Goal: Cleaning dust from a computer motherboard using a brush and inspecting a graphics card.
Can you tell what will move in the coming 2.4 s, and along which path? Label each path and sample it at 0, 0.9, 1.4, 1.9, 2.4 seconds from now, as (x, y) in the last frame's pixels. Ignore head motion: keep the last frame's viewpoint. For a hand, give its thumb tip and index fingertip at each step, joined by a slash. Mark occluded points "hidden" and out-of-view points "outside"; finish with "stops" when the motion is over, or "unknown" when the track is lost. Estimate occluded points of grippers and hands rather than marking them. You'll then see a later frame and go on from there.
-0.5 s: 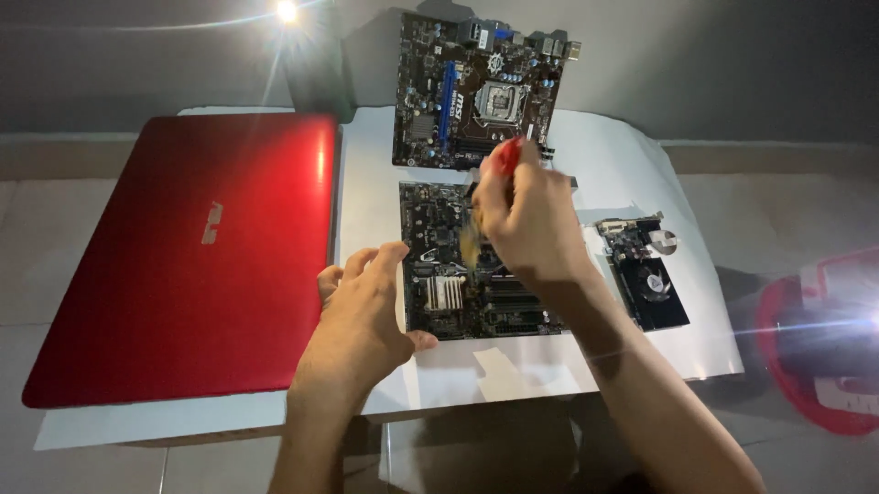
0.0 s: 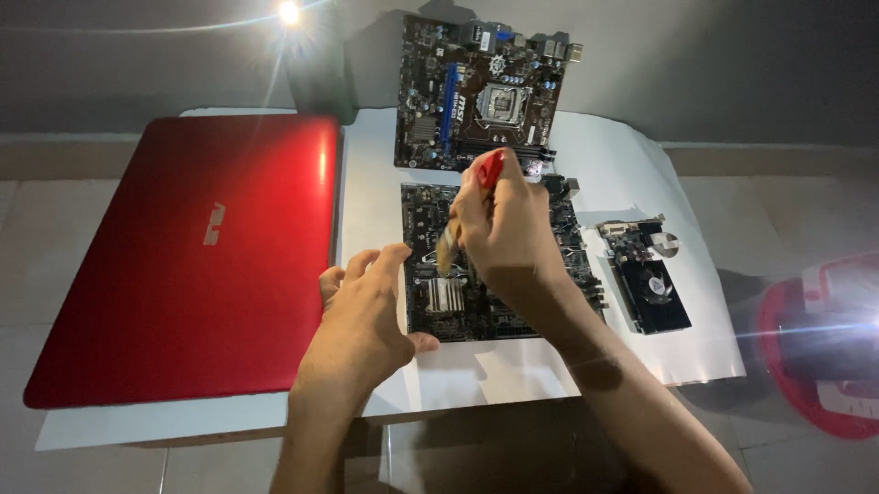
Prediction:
red-handled paintbrush: (464, 215) (447, 210) (455, 186) (473, 162) (474, 204)
right hand: (466, 175)/(458, 186) (448, 167)/(439, 180) (459, 145)/(453, 153) (466, 143)/(464, 154) (469, 168)/(467, 191)

